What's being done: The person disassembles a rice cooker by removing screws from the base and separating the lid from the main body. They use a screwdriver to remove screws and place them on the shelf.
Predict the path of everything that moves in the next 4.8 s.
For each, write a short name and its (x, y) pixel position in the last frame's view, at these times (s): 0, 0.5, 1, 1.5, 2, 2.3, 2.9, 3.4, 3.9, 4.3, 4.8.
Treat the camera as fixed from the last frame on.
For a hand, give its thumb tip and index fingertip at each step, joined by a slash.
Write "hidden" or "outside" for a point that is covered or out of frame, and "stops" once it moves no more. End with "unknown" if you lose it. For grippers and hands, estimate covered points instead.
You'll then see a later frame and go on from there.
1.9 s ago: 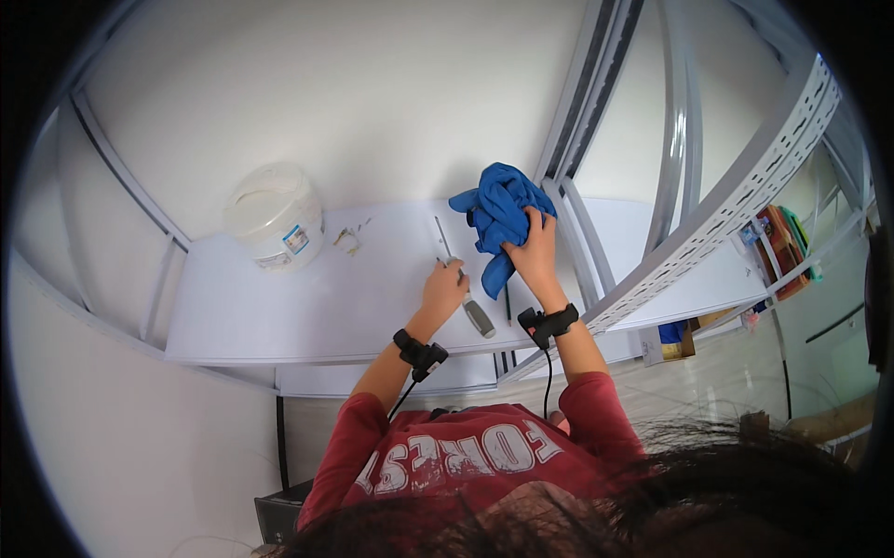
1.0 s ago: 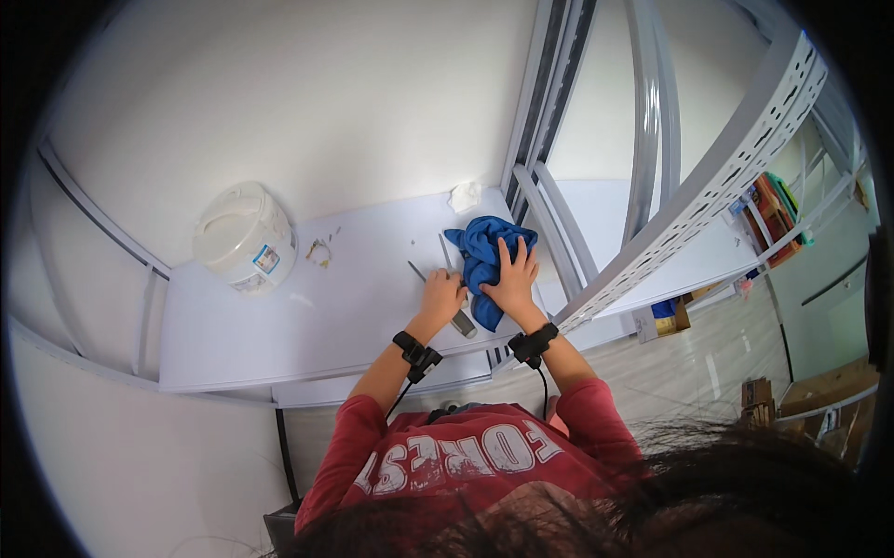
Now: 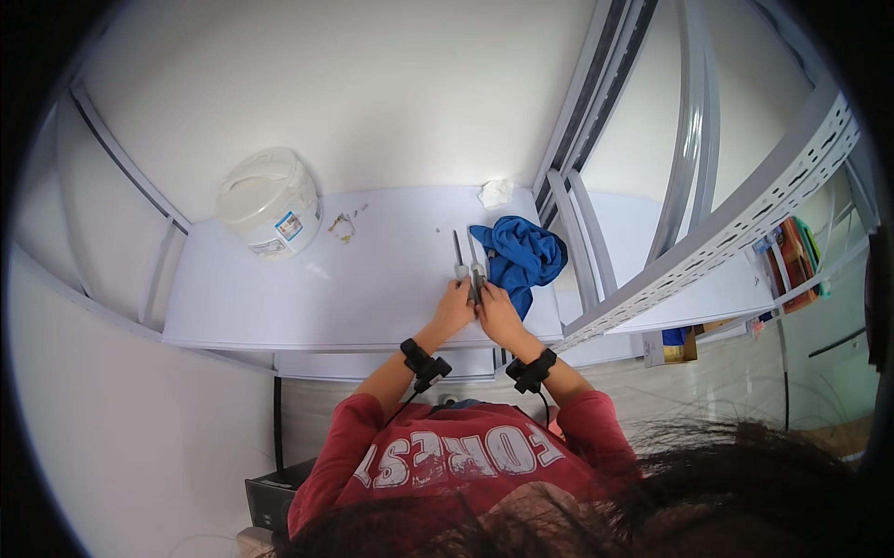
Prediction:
white rice cooker: (270, 204) (270, 204) (270, 204) (270, 204) (277, 199) (274, 202) (252, 246) (254, 258) (253, 262) (258, 261) (262, 259)
left hand: (470, 301)/(470, 274) (456, 277)/(457, 263) (346, 254)/(342, 237) (353, 241)/(351, 224) (275, 211)/(260, 191) (276, 225)/(260, 205) (276, 270)/(260, 242) (232, 284)/(202, 257) (244, 306)/(212, 273) (255, 301)/(224, 274) (260, 297)/(244, 274)
right hand: (479, 308)/(481, 289) (458, 298)/(457, 276) (370, 265)/(359, 253) (364, 241)/(359, 228) (295, 216)/(317, 173) (289, 214)/(315, 173) (290, 234)/(276, 207) (274, 239)/(253, 223) (277, 280)/(266, 226) (289, 279)/(294, 227) (259, 261)/(270, 254)

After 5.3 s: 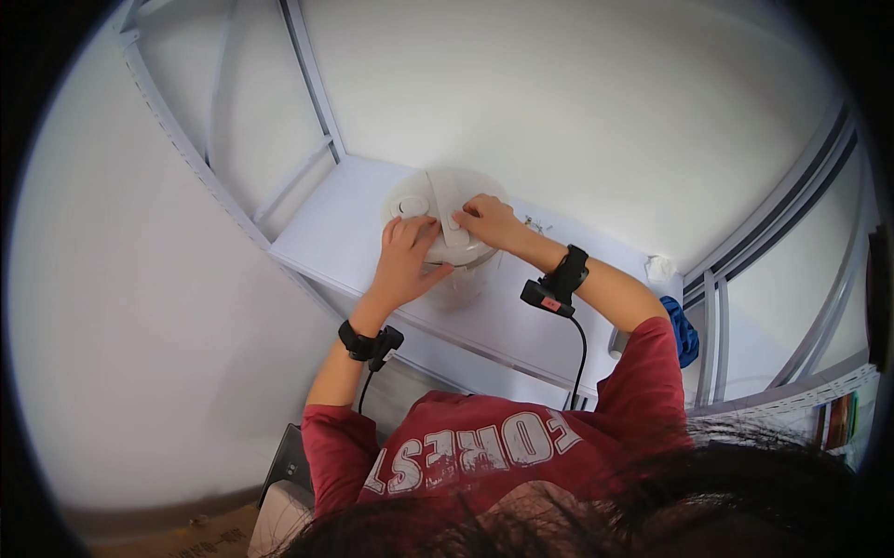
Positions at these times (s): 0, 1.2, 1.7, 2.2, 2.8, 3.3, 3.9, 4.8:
left hand: (443, 264)/(440, 227) (417, 182)/(403, 154) (419, 179)/(400, 145) (419, 215)/(417, 206) (402, 205)/(414, 205) (396, 206)/(413, 206) (394, 206)/(413, 210) (372, 178)/(373, 174)
right hand: (452, 215)/(464, 221) (484, 166)/(471, 130) (489, 183)/(490, 152) (480, 234)/(478, 230) (485, 236)/(480, 235) (485, 240)/(483, 236) (503, 250)/(485, 239) (509, 194)/(515, 147)

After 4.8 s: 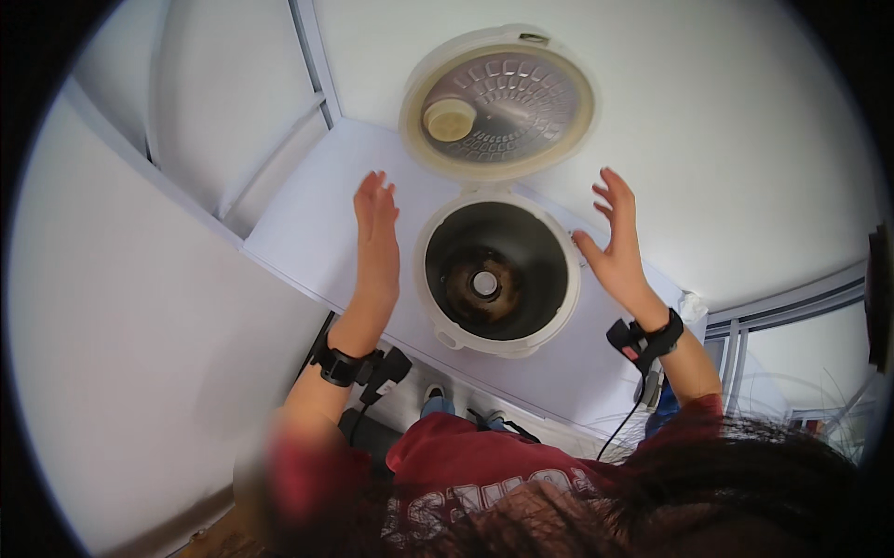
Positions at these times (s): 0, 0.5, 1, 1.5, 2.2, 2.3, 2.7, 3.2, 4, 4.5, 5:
left hand: (383, 192)/(382, 174) (402, 155)/(392, 129) (441, 190)/(395, 128) (448, 245)/(462, 223) (437, 254)/(461, 239) (435, 255)/(460, 240) (433, 257)/(460, 240) (432, 257)/(461, 241) (432, 259)/(463, 245) (432, 260)/(463, 244) (421, 258)/(454, 244)
right hand: (576, 234)/(598, 171) (562, 201)/(595, 131) (544, 304)/(539, 265) (527, 334)/(516, 316) (509, 313)/(491, 297) (513, 314)/(495, 297) (505, 308)/(489, 299) (499, 295)/(491, 289) (488, 296)/(501, 274) (486, 273)/(494, 267) (482, 266)/(493, 268)

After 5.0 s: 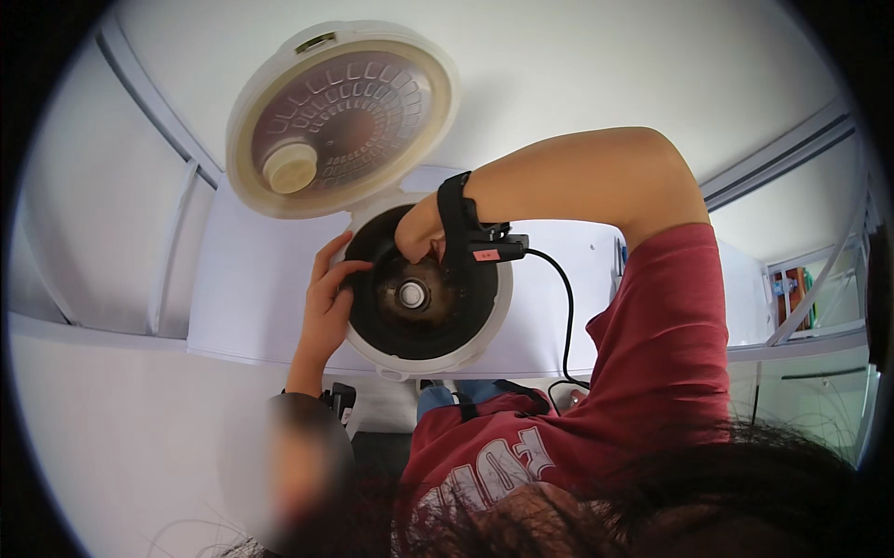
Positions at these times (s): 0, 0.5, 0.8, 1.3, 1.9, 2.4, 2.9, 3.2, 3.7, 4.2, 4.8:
white rice cooker: (423, 282) (415, 286) (422, 276) (434, 269) (435, 269) (437, 269) (434, 270) stops
left hand: (343, 295)/(368, 268) (336, 298)/(358, 270) (345, 295)/(366, 265) (359, 284)/(377, 250) stops
right hand: (406, 270)/(418, 264) (390, 276)/(408, 282) (417, 288)/(425, 272) (443, 252)/(438, 250) (408, 286)/(402, 290) (412, 280)/(408, 283) (412, 279)/(408, 284) (413, 277)/(417, 281) (408, 275)/(416, 277) (421, 277)/(423, 269) (427, 284)/(431, 272)

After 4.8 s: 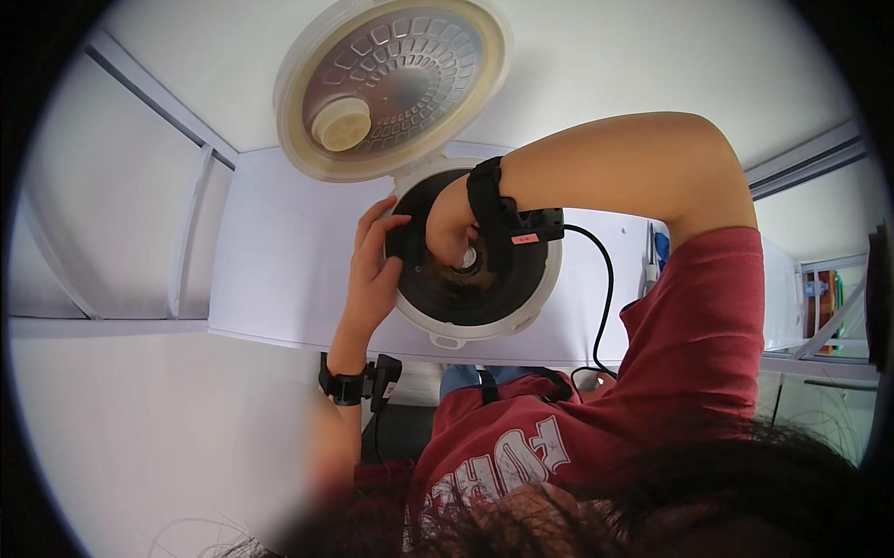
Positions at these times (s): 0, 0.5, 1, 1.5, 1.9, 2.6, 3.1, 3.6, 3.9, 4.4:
white rice cooker: (472, 250) (470, 251) (466, 250) (459, 241) (449, 233) (449, 224) (444, 224) (453, 230) stops
left hand: (390, 266)/(409, 218) (389, 263)/(407, 221) (389, 262)/(407, 223) (387, 263)/(400, 234) (390, 267)/(387, 247) (470, 298)/(455, 280) (334, 158)/(245, 132) (408, 261)/(389, 222) (434, 285)/(395, 234) (316, 158)/(293, 163)
right hand: (466, 262)/(470, 249) (459, 269)/(460, 255) (494, 270)/(503, 262) (507, 303)/(512, 286) (507, 310)/(503, 296) (510, 285)/(508, 269) (518, 291)/(481, 240) (523, 274)/(552, 197) (523, 278)/(544, 208) (437, 238)/(439, 175)

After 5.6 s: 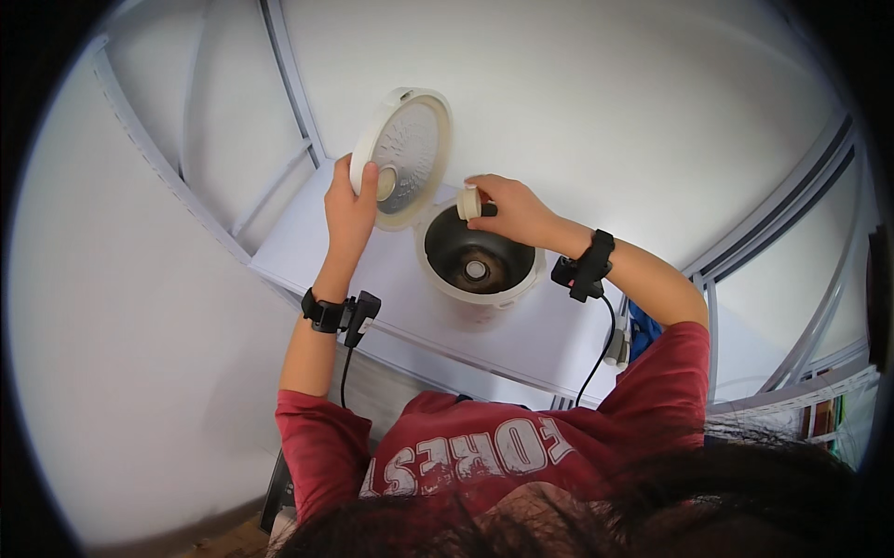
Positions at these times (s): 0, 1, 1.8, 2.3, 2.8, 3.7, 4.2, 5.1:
white rice cooker: (478, 257) (461, 255) (461, 255) (460, 251) (442, 222) (446, 223) (444, 215) (423, 220)
cream round steam valve cap: (469, 204) (595, 305) hidden hidden hidden hidden hidden hidden
left hand: (372, 163)/(360, 158) (577, 310)/(574, 296) (542, 242)/(536, 206) (405, 165)/(369, 138) (458, 246)/(454, 224) (457, 270)/(452, 236) (455, 253)/(446, 221) (390, 208)/(368, 204)
right hand: (471, 222)/(464, 183) (581, 318)/(593, 292) (535, 278)/(536, 236) (503, 288)/(514, 213) (483, 261)/(506, 200) (482, 266)/(486, 218) (493, 258)/(517, 221) (486, 229)/(500, 199)

